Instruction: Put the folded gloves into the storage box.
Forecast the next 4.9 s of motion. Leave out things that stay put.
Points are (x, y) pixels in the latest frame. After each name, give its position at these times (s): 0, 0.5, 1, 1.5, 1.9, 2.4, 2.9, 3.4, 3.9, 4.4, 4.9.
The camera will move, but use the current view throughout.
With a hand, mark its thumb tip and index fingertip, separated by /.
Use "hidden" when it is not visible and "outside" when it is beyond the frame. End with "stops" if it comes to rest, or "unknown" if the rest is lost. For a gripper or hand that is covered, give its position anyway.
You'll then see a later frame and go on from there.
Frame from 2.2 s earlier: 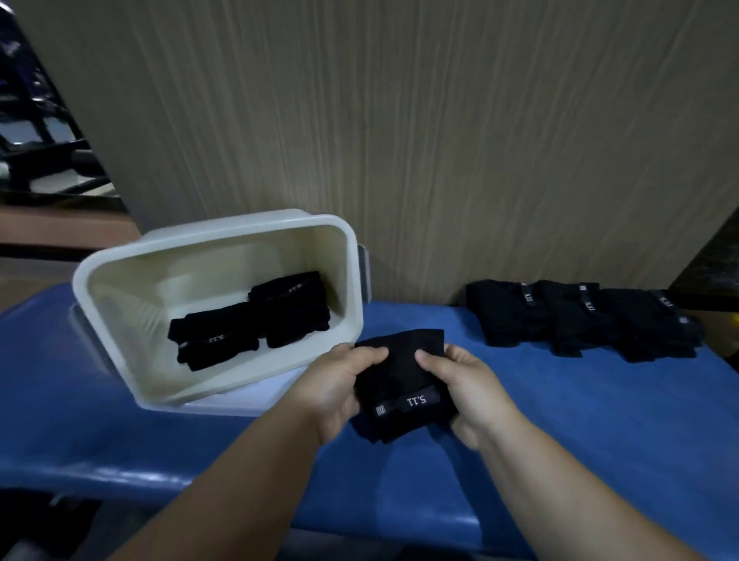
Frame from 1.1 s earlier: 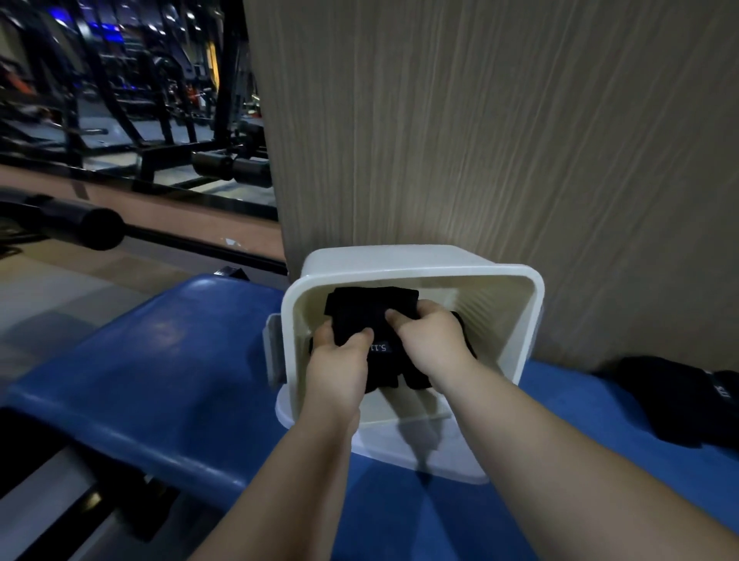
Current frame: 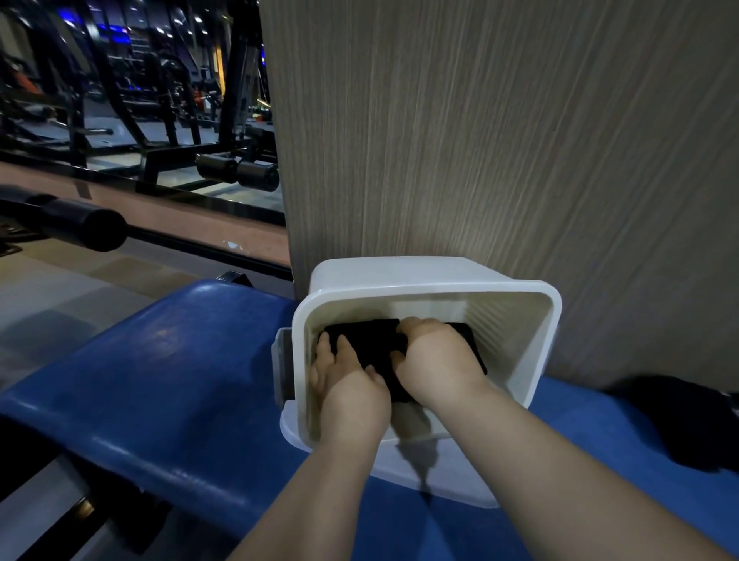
folded black 5.11 gloves: (365, 353) (363, 351) (364, 353) (347, 355) stops
folded black 5.11 gloves: (691, 416) (691, 416) (691, 416) (691, 416) (691, 416) (691, 416) (691, 416) (698, 404) (693, 499) (567, 465) (480, 407)
left hand: (361, 359)/(334, 329) (360, 357)/(347, 319) (364, 360)/(345, 329) (435, 401)/(436, 370) (578, 450)/(572, 432) (677, 461)/(662, 448) (697, 415)/(645, 417) (685, 407)/(668, 396) (637, 471)/(650, 462) (558, 439)/(541, 431) (471, 394)/(458, 381)
right hand: (397, 344)/(399, 332) (377, 354)/(374, 325) (382, 356)/(378, 327) (475, 417)/(462, 401) (626, 476)/(610, 458) (730, 478)/(714, 453) outside/(721, 447) outside (738, 444)/(696, 453) (595, 445)/(603, 455) (507, 380)/(510, 367)

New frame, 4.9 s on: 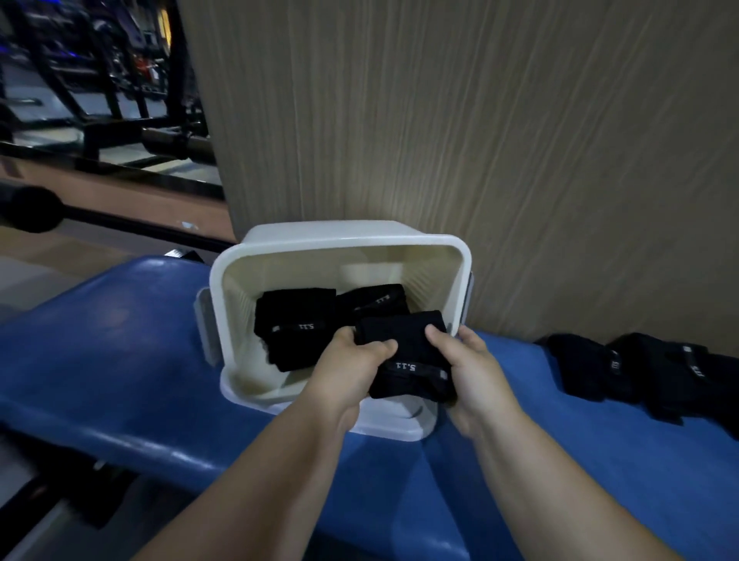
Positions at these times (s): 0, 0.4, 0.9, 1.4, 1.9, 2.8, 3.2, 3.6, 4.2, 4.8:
folded black 5.11 gloves: (404, 355) (376, 338) (356, 309) (369, 303) (368, 298) (362, 303) (366, 305) (385, 301) stops
left hand: (395, 343)/(385, 334) (365, 327)/(354, 318) (347, 291)/(334, 288) (350, 300)/(336, 276) (347, 306)/(347, 287) (353, 307)/(353, 283) (354, 312)/(353, 287) (366, 319)/(359, 286) (509, 407)/(503, 385) (581, 367)/(555, 368)
right hand: (424, 327)/(433, 318) (393, 317)/(413, 307) (376, 288)/(382, 285) (391, 275)/(399, 273) (381, 279)/(388, 283) (378, 291)/(383, 278) (379, 297)/(386, 279) (403, 294)/(398, 277) (551, 398)/(543, 388) (609, 401)/(590, 383)

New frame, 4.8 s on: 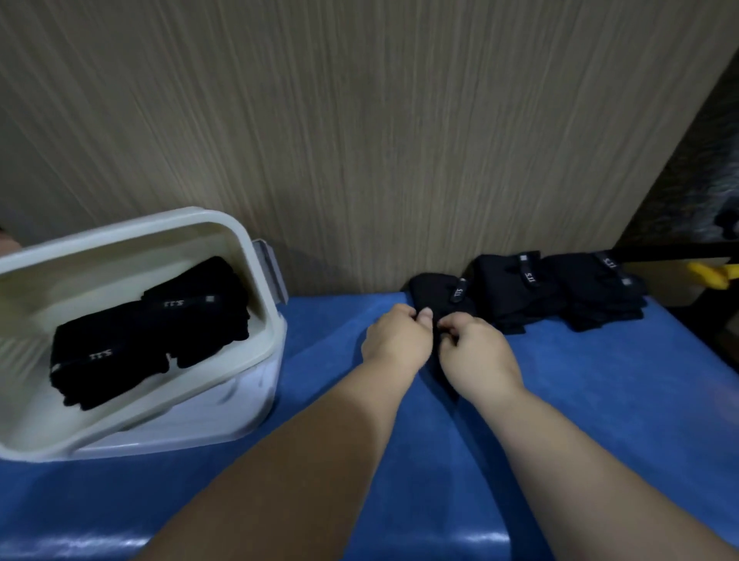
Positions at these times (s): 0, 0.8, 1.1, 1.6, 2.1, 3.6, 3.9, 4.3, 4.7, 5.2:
folded black 5.11 gloves: (439, 296) (387, 364) (349, 405) (286, 401) (194, 375) (107, 319) (105, 316) (116, 326) stops
left hand: (425, 306)/(412, 312) (360, 356)/(353, 354) (315, 392)/(322, 381) (260, 373)/(268, 372) (155, 349)/(168, 349) (66, 333)/(54, 324) (53, 333)/(55, 329) (76, 337)/(43, 312) (79, 343)/(51, 324) (76, 342)/(50, 322)
right hand: (449, 333)/(437, 318) (408, 322)/(422, 310) (344, 361)/(354, 332) (279, 366)/(291, 359) (186, 358)/(192, 344) (98, 302)/(155, 285) (113, 285)/(146, 278) (118, 293)/(147, 268) (100, 325)/(116, 288) (105, 330)/(120, 293)

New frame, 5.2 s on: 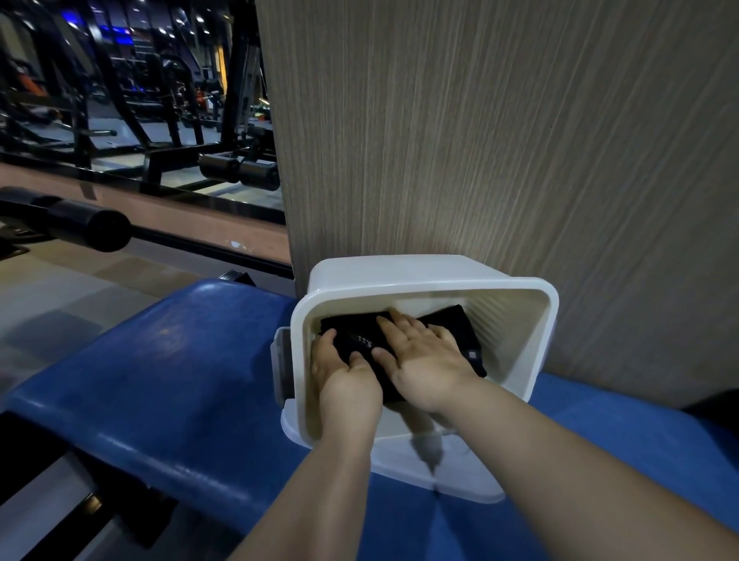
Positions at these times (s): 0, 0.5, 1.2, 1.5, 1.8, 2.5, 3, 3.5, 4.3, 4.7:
folded black 5.11 gloves: (719, 418) (719, 418) (719, 418) (719, 418) (719, 418) outside (678, 487) (577, 476) (467, 386) (448, 327)
left hand: (349, 348)/(327, 322) (365, 358)/(320, 329) (567, 461)/(539, 431) (680, 479)/(648, 456) outside outside (717, 480)/(722, 472) (595, 449)/(586, 440) (451, 367)/(445, 363) (407, 327)/(392, 305)
right hand: (374, 346)/(378, 312) (405, 342)/(400, 323) (658, 500)/(652, 485) outside outside outside outside (667, 487)/(617, 464) (494, 379)/(483, 382) (466, 307)/(464, 320)

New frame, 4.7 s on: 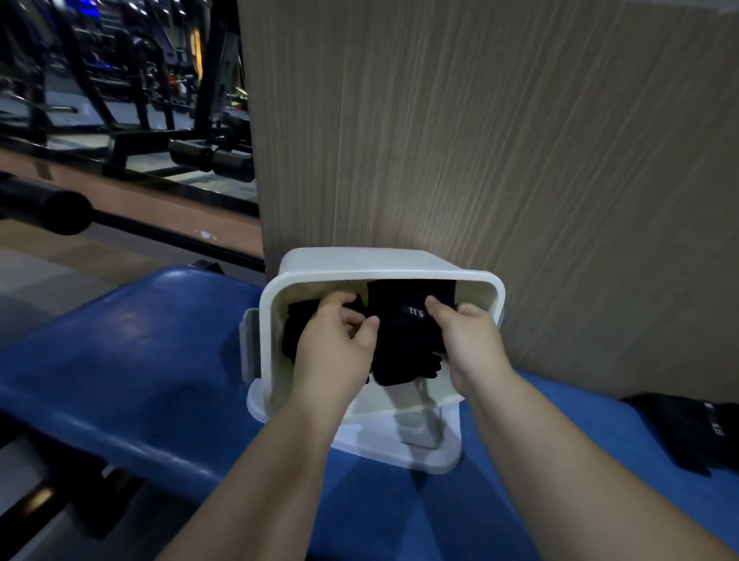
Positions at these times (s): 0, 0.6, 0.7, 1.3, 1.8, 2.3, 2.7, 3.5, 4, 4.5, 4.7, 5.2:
folded black 5.11 gloves: (410, 317) (395, 318) (395, 318) (388, 319) (386, 323) (383, 322) (416, 310) stops
folded black 5.11 gloves: (686, 430) (686, 430) (686, 430) (686, 430) (686, 430) (686, 430) (686, 430) (686, 430) (686, 430) (671, 423) (664, 435) (608, 495)
left hand: (370, 313)/(358, 293) (355, 333)/(347, 307) (356, 335)/(345, 310) (361, 335)/(359, 303) (357, 336)/(358, 306) (360, 333)/(361, 305) (384, 334)/(383, 311) (571, 457)/(574, 448) (675, 455)/(651, 449) (683, 442)/(658, 444) (673, 440)/(667, 435) (595, 484)/(616, 474)
right hand: (424, 297)/(422, 309) (409, 298)/(409, 318) (414, 297)/(415, 324) (416, 292)/(410, 295) (389, 309)/(394, 289) (390, 310)/(394, 291) (415, 316)/(418, 292) (646, 481)/(639, 465) (722, 502)/(707, 482) outside/(719, 474) outside (663, 474)/(626, 452)

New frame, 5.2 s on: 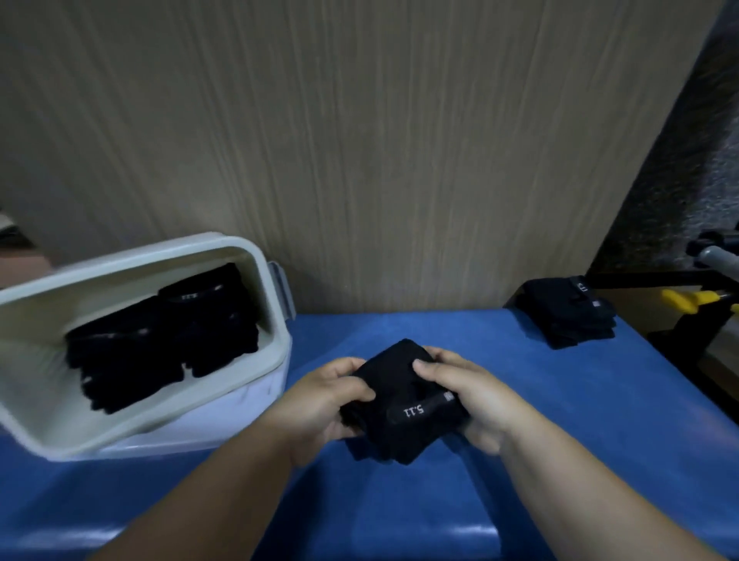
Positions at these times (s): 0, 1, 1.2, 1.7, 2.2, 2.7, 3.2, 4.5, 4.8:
folded black 5.11 gloves: (403, 399) (190, 366) (173, 357) (126, 322) (96, 329) (99, 326) (93, 332) (99, 335) (99, 335)
left hand: (370, 396)/(382, 381) (143, 351)/(152, 347) (120, 343)/(131, 338) (37, 331)/(61, 320) (52, 335)/(31, 330) (66, 337)/(5, 321) (86, 344)/(58, 320) (71, 357)/(41, 332) (167, 384)/(141, 371)
right hand: (407, 367)/(403, 357) (192, 341)/(188, 351) (172, 331)/(164, 340) (138, 283)/(133, 291) (116, 287)/(135, 293) (129, 289)/(150, 290) (118, 291)/(132, 293) (123, 323)/(117, 304) (251, 359)/(244, 349)

